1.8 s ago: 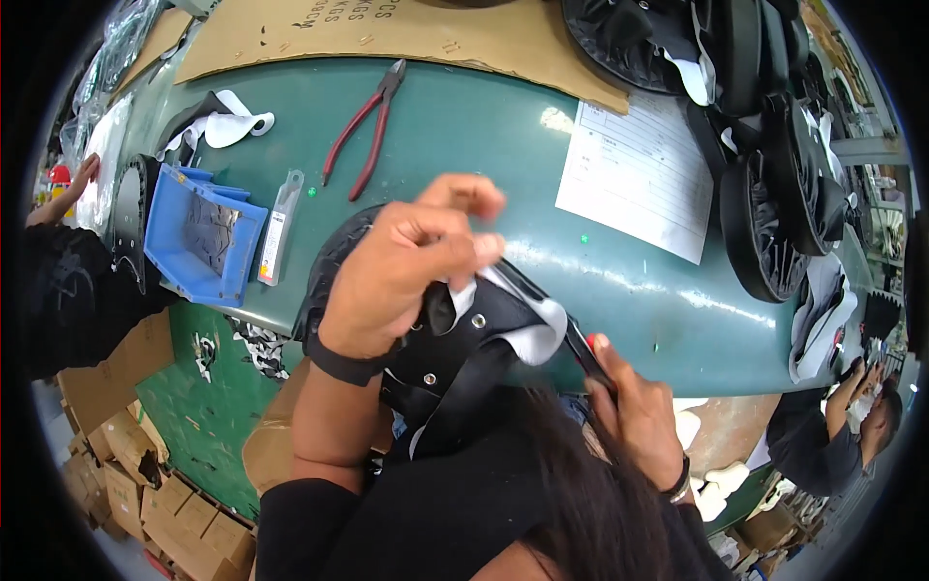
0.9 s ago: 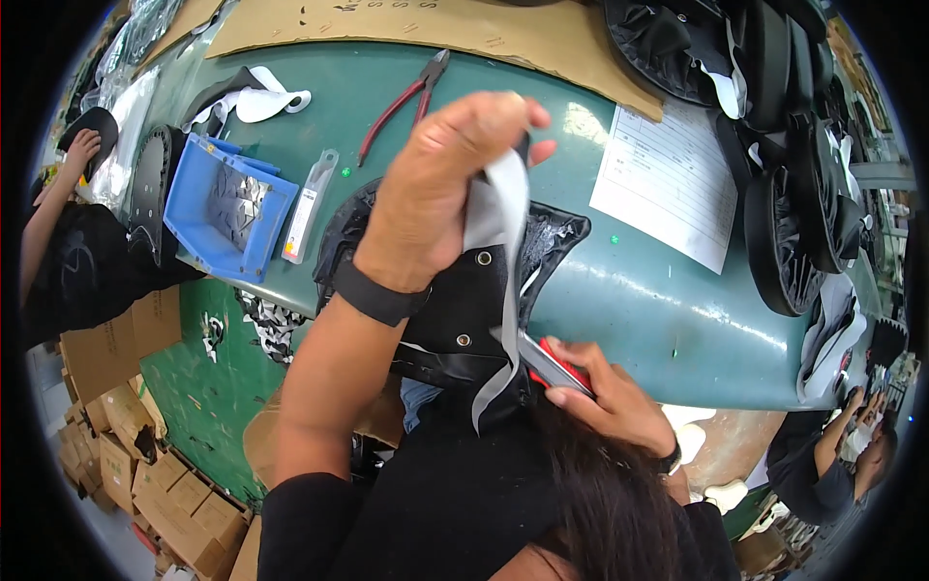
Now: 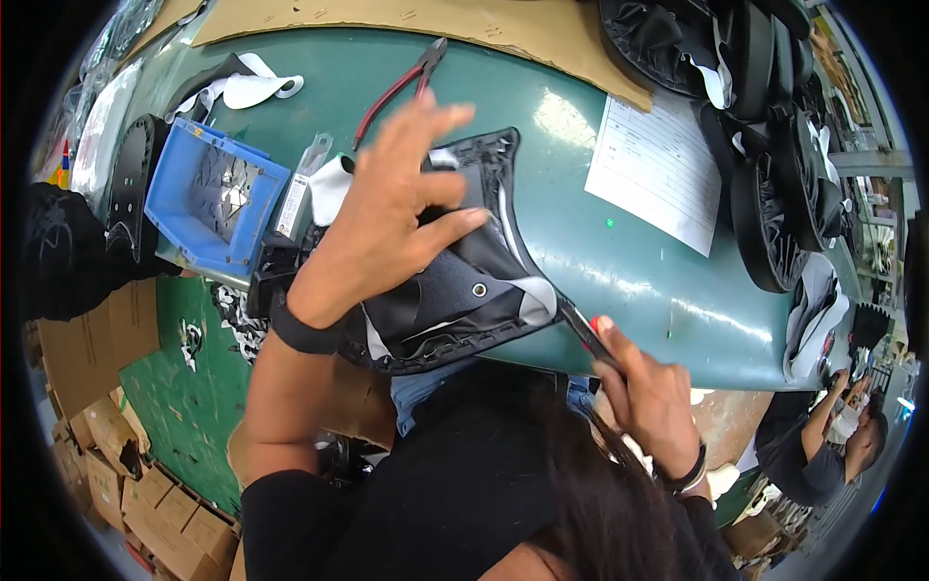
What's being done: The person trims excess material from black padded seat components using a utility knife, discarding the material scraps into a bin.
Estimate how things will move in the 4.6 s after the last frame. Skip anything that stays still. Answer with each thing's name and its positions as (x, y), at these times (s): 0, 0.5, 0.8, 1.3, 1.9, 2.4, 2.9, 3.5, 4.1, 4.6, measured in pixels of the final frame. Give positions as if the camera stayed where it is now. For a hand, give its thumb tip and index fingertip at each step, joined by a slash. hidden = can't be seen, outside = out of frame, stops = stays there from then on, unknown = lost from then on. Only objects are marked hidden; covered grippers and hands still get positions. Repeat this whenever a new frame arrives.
red utility knife: (591, 337) (583, 311) (577, 358) (606, 265) (668, 256) (674, 268) (625, 283) (606, 277) (580, 278) (622, 303)
black padded seat: (436, 269) (463, 345) (467, 351) (461, 328) outside outside outside hidden hidden hidden
black padded seat: hidden hidden hidden outside outside hidden (538, 320) (527, 294) (504, 288) (529, 294)
black and white scrap strip: (486, 269) (453, 215) (283, 291) hidden hidden hidden hidden hidden hidden hidden
left hand: (475, 212)/(435, 209) (344, 90)/(411, 182) (62, 304)/(115, 342) (398, 325)/(396, 300) (691, 34)/outside unknown
right hand: (600, 372)/(607, 321) (586, 351)/(597, 294) (573, 400)/(596, 342) (589, 290)/(590, 265) (658, 261)/(652, 255) (663, 273)/(661, 258) (618, 302)/(620, 275) (625, 306)/(608, 252) (613, 298)/(548, 266) (659, 322)/(629, 285)

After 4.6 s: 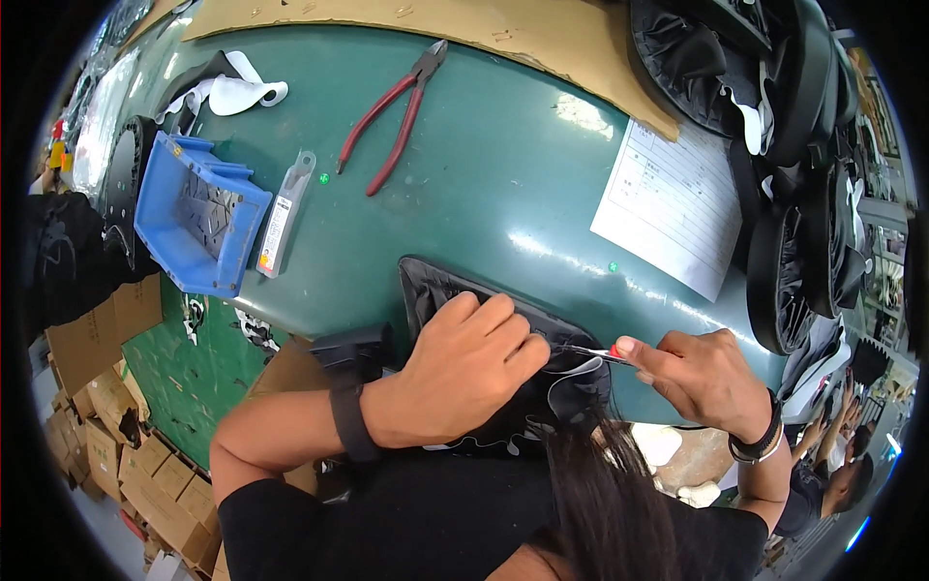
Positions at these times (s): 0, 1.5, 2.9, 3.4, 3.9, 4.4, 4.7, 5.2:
red utility knife: (613, 353) (603, 355) (555, 266) (613, 306) (598, 400) (582, 312) (585, 369) (590, 389)
black padded seat: (508, 356) (489, 364) (469, 360) (488, 359) (503, 394) (436, 403) (469, 356) (468, 364)
black and white scrap strip: hidden (416, 293) (384, 264) (392, 264) (523, 323) (489, 317) (508, 327) (529, 337)
left hand: (516, 363)/(523, 346) (567, 330)/(528, 336) (536, 272)/(504, 250) (568, 337)/(557, 336) (511, 279)/(496, 308) (493, 289)/(507, 293) (556, 311)/(511, 269) (519, 344)/(481, 339)
right hand: (650, 373)/(622, 338) (607, 391)/(614, 340) (565, 311)/(575, 256) (581, 349)/(624, 282) (601, 436)/(611, 391) (606, 359)/(585, 309) (595, 401)/(602, 350) (591, 414)/(600, 368)

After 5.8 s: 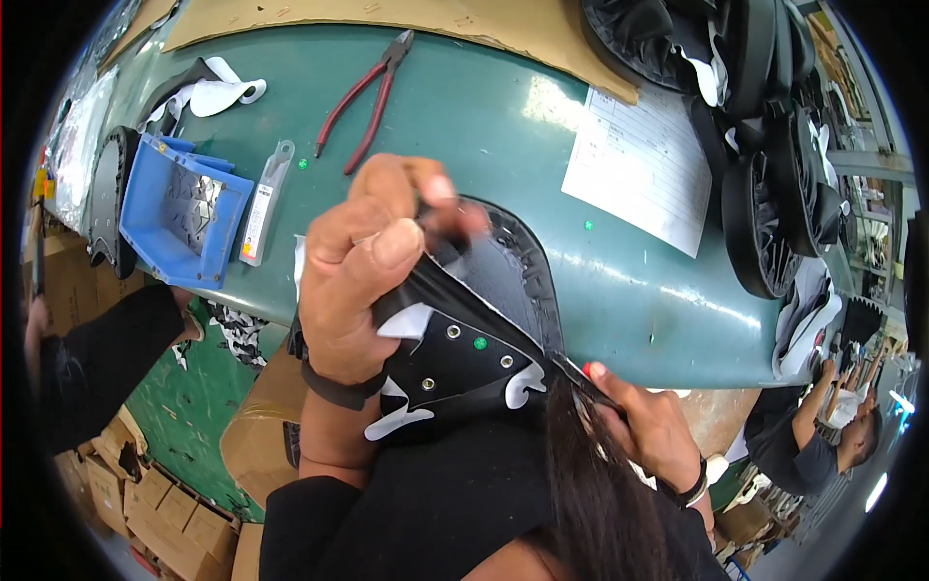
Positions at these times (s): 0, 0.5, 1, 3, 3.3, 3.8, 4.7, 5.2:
red utility knife: (591, 386) (593, 362) (594, 332) (586, 322) (516, 298) (623, 305) (573, 308) (572, 340)
black padded seat: (464, 317) (454, 306) (443, 304) (429, 284) (407, 293) (441, 291) (438, 281) (421, 277)
black and white scrap strip: (443, 295) (485, 303) (533, 310) (332, 366) hidden hidden hidden hidden
black and white scrap strip: hidden hidden hidden hidden hidden hidden (519, 316) (523, 362)
left hand: (400, 230)/(401, 274) (494, 269)/(441, 289) (566, 316)/(526, 316) (238, 353)/(256, 344) (385, 413)/(374, 381) (541, 306)/(526, 302) (513, 201)/(517, 205) (522, 343)/(492, 326)
right hand: (599, 407)/(593, 361) (601, 393)/(599, 341) (586, 357)/(603, 306) (574, 342)/(570, 293) (538, 325)/(535, 261) (597, 335)/(627, 280) (571, 326)/(563, 280) (601, 375)/(586, 329)

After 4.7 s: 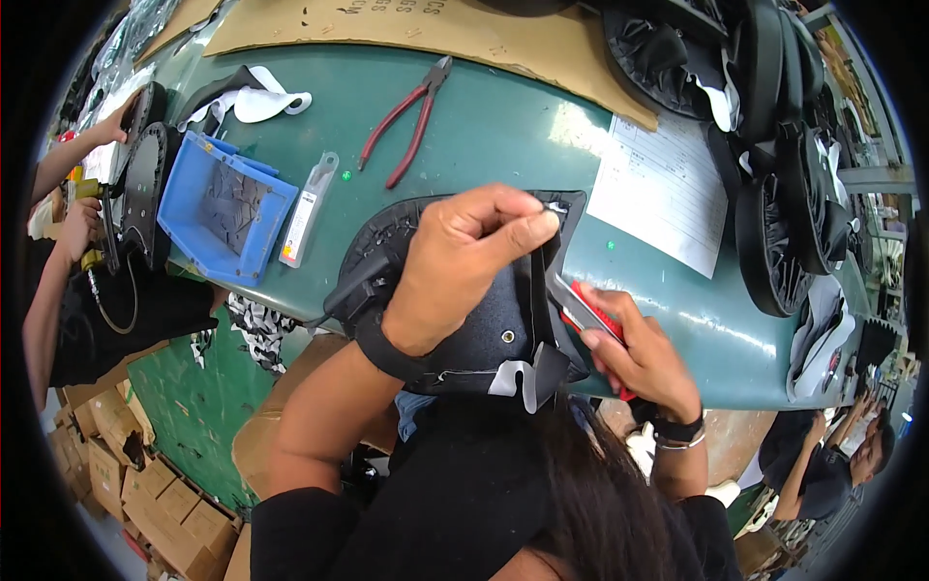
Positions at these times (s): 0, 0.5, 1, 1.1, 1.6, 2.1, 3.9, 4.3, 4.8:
red utility knife: (592, 321) (590, 352) (583, 350) (595, 324) (587, 333) (588, 282) (687, 305) (625, 287) (603, 307)
black padded seat: (467, 290) (453, 284) (454, 278) (457, 278) (469, 346) (466, 328) outside outside hidden
black padded seat: outside outside outside outside outside outside (536, 304) (551, 343) (537, 331)
black and white scrap strip: (541, 327) (543, 373) (514, 300) (494, 288) (385, 225) (491, 395) hidden hidden hidden
left hand: (540, 217)/(543, 220) (544, 351)/(517, 334) (456, 199)/(425, 212) (429, 238)/(396, 247) (99, 201)/(190, 251) (344, 308)/(352, 299) (438, 323)/(429, 314) (554, 332)/(574, 271) (528, 329)/(536, 309)
right hand: (590, 338)/(584, 294) (618, 386)/(605, 342) (599, 389)/(603, 340) (614, 362)/(611, 313) (585, 367)/(593, 311) (579, 303)/(589, 275) (658, 315)/(661, 298) (620, 305)/(621, 285) (620, 343)/(585, 291)

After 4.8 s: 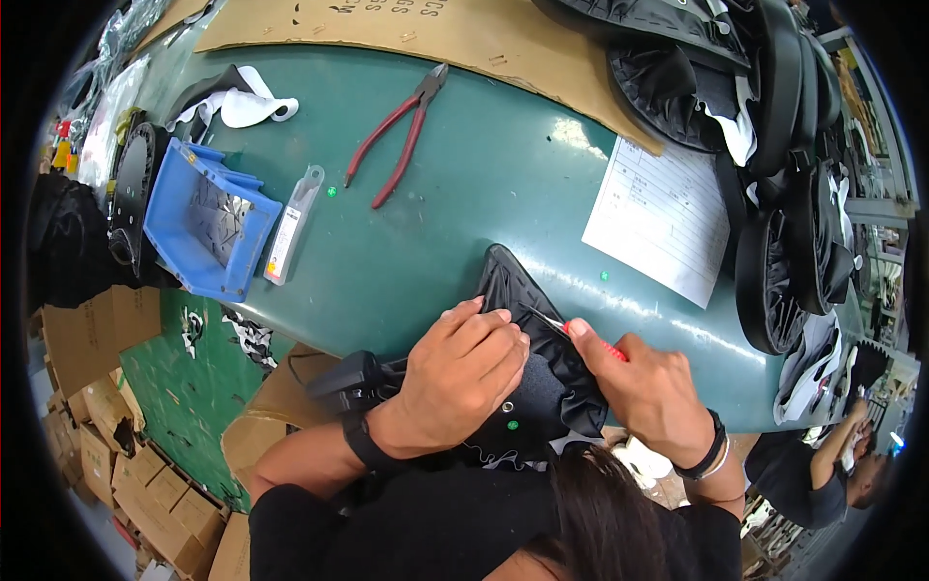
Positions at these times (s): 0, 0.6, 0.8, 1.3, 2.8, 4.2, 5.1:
red utility knife: (592, 341) (609, 391) (602, 384) (604, 400) (587, 342) (606, 375) (635, 374)
black padded seat: (523, 370) (561, 388) (541, 381) (534, 377) (490, 350) (496, 401) (541, 343)
black and white scrap strip: hidden hidden hidden hidden (507, 299) (519, 378) (543, 370)
left hand: (514, 360)/(524, 343) (549, 375)/(543, 359) (548, 386)/(522, 370) (559, 393)/(540, 361) (541, 303)/(511, 306) (570, 350)/(528, 357) (569, 367)/(547, 355)
right hand: (607, 377)/(575, 327) (633, 425)/(619, 381) (631, 415)/(613, 369) (620, 432)/(622, 387) (594, 379)/(597, 322) (618, 409)/(613, 361) (630, 389)/(654, 346)

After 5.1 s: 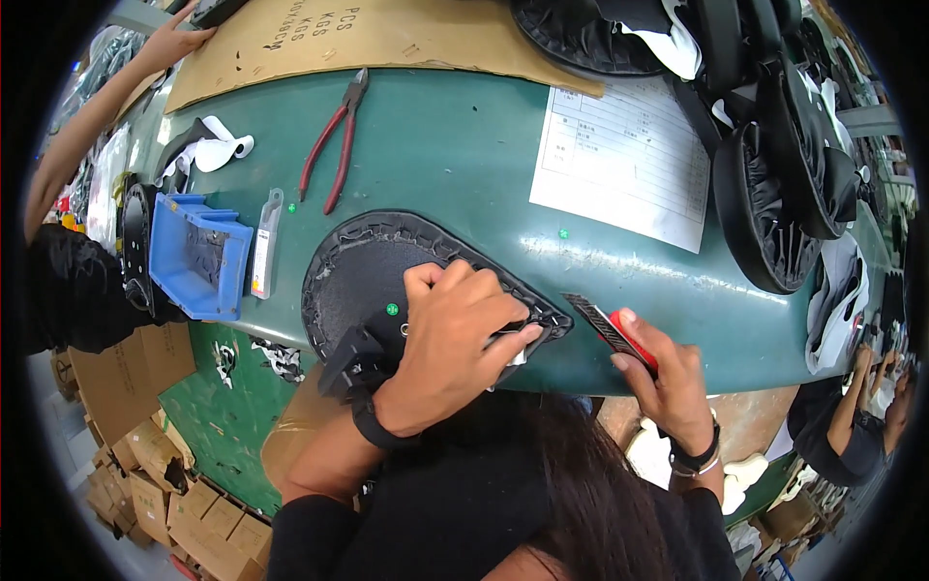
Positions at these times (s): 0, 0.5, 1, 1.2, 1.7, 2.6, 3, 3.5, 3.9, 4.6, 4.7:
red utility knife: (618, 336) (567, 326) (581, 352) (572, 392) (603, 308) (536, 344) (522, 365) (555, 348) (572, 379) (552, 327) (548, 321)
black padded seat: (421, 302) (416, 304) (412, 302) (421, 300) (422, 317) (429, 308) (405, 317) (420, 303) (412, 311) (334, 314) (369, 322)
black and white scrap strip: (508, 341) (505, 353) (506, 345) (383, 271) (473, 381) (467, 310) (425, 358) (480, 367) (446, 346) (279, 305) (348, 271)
left hand: (537, 335)/(510, 325) (523, 355)/(498, 358) (518, 340)/(489, 349) (345, 219)/(344, 244) (530, 291)/(496, 294) (445, 253)/(452, 266) (430, 213)/(422, 209) (484, 335)/(449, 346) (430, 304)/(402, 313) (130, 313)/(229, 329) (385, 257)/(366, 233)
right hand: (619, 353)/(633, 301) (613, 358)/(580, 313) (613, 385)/(586, 344) (582, 429)/(577, 379) (594, 334)/(595, 280) (534, 369)/(550, 315) (540, 395)/(529, 347) (574, 375)/(555, 325) (589, 411)/(580, 363) (556, 359)/(555, 303) (555, 360)/(559, 306)

